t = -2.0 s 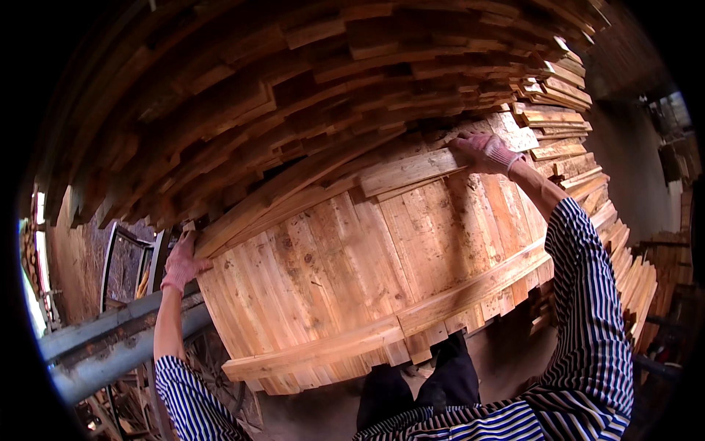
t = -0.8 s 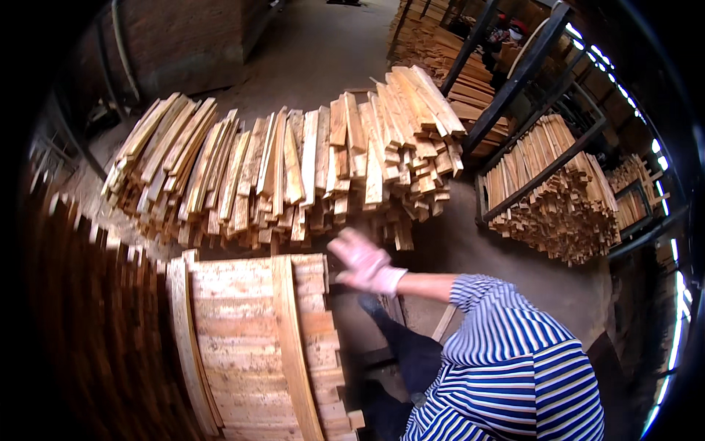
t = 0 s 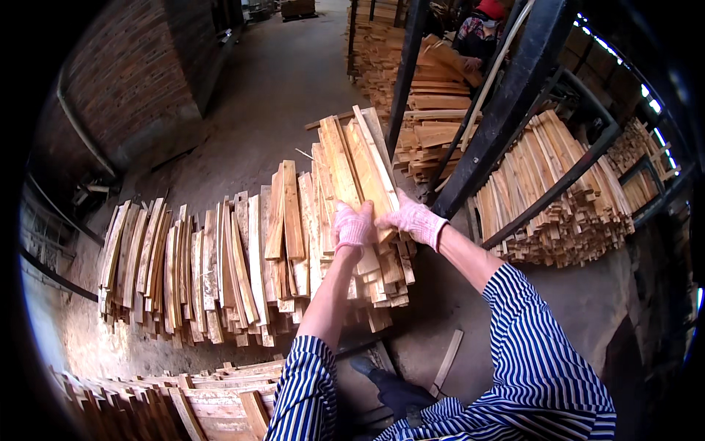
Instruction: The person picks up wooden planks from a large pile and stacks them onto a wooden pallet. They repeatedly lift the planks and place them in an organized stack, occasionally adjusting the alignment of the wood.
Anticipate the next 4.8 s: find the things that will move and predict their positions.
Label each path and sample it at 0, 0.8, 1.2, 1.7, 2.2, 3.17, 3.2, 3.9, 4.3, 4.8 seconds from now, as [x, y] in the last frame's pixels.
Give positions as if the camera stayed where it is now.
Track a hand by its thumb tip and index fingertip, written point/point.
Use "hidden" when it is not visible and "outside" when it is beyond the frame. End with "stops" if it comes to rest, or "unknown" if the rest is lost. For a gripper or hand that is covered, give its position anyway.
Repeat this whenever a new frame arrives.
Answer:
bundle of narrow wooden planks: [363, 171] [372, 187] [356, 200] [325, 272] [242, 399] outside outside [240, 435] [231, 434] [231, 434]
left hand: [369, 209]/[338, 201] [345, 219]/[334, 222] [344, 226]/[339, 228] [345, 304]/[359, 304] [246, 414]/[242, 394] outside outside outside outside outside
right hand: [379, 226]/[400, 189] [392, 253]/[399, 211] [392, 257]/[397, 222] [358, 336]/[365, 296] [374, 425]/[328, 390] outside outside outside/[230, 425] outside outside

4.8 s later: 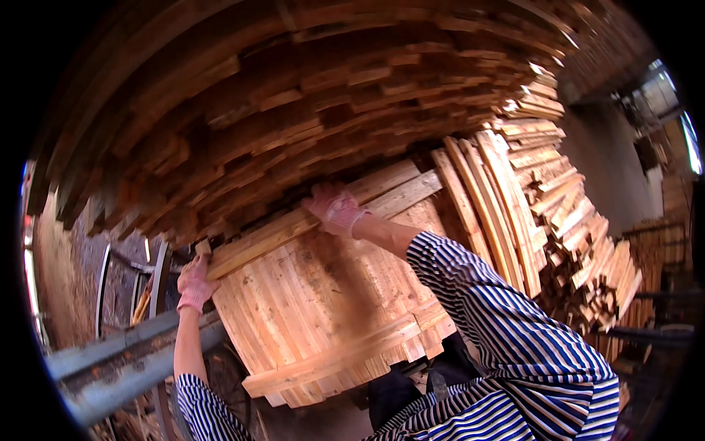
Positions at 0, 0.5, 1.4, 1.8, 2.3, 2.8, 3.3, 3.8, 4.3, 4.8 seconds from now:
bundle of wide wooden planks: [624, 281] [624, 281] [627, 287] [625, 280] [612, 293] [606, 294] [617, 244] [600, 94] [391, 169] [441, 203]
long wooden spacer slat: [308, 218] [255, 239] stops
left hand: [218, 282]/[208, 257] [235, 258]/[220, 227] [611, 274]/[603, 288] [624, 287]/[615, 290] [614, 301]/[599, 302] [612, 297]/[604, 300] [616, 298]/[607, 269] [600, 297]/[591, 247] [401, 260]/[377, 235] [434, 279]/[434, 270]
right hand: [325, 217]/[313, 203] [368, 273]/[375, 236] [624, 293]/[615, 306] [612, 291]/[612, 298] [602, 314]/[591, 315] [599, 320]/[588, 314] [600, 305]/[592, 290] [585, 270]/[585, 224] [447, 269]/[446, 196] [523, 263]/[516, 204]

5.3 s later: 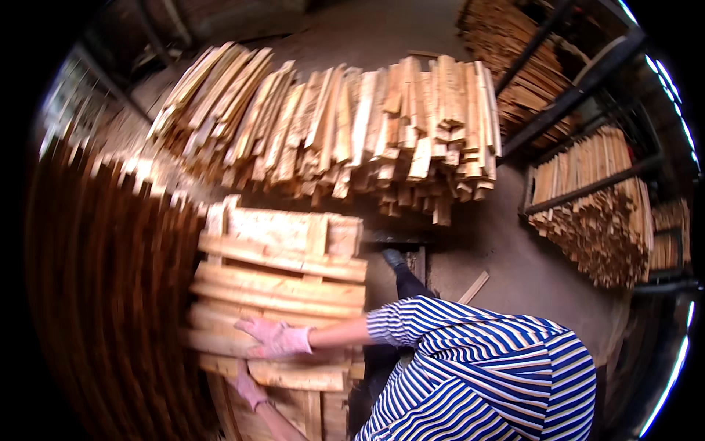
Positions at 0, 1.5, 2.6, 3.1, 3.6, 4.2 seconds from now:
bundle of wide wooden planks: [270, 347] [254, 342] [254, 342] [254, 342] [254, 342] hidden
bundle of pale wooden planks: [446, 105] [457, 96] [390, 160] [266, 293] [301, 273] [300, 239]
left hand: [239, 359]/[228, 364] [441, 126]/[444, 145] [428, 213]/[396, 212] [298, 284]/[259, 305] [288, 268]/[295, 239] [465, 156]/[470, 167]
right hand: [248, 353]/[241, 318] [449, 138]/[457, 143] [437, 203]/[419, 186] [282, 275]/[272, 249] [428, 220]/[438, 199] [481, 119]/[499, 132]

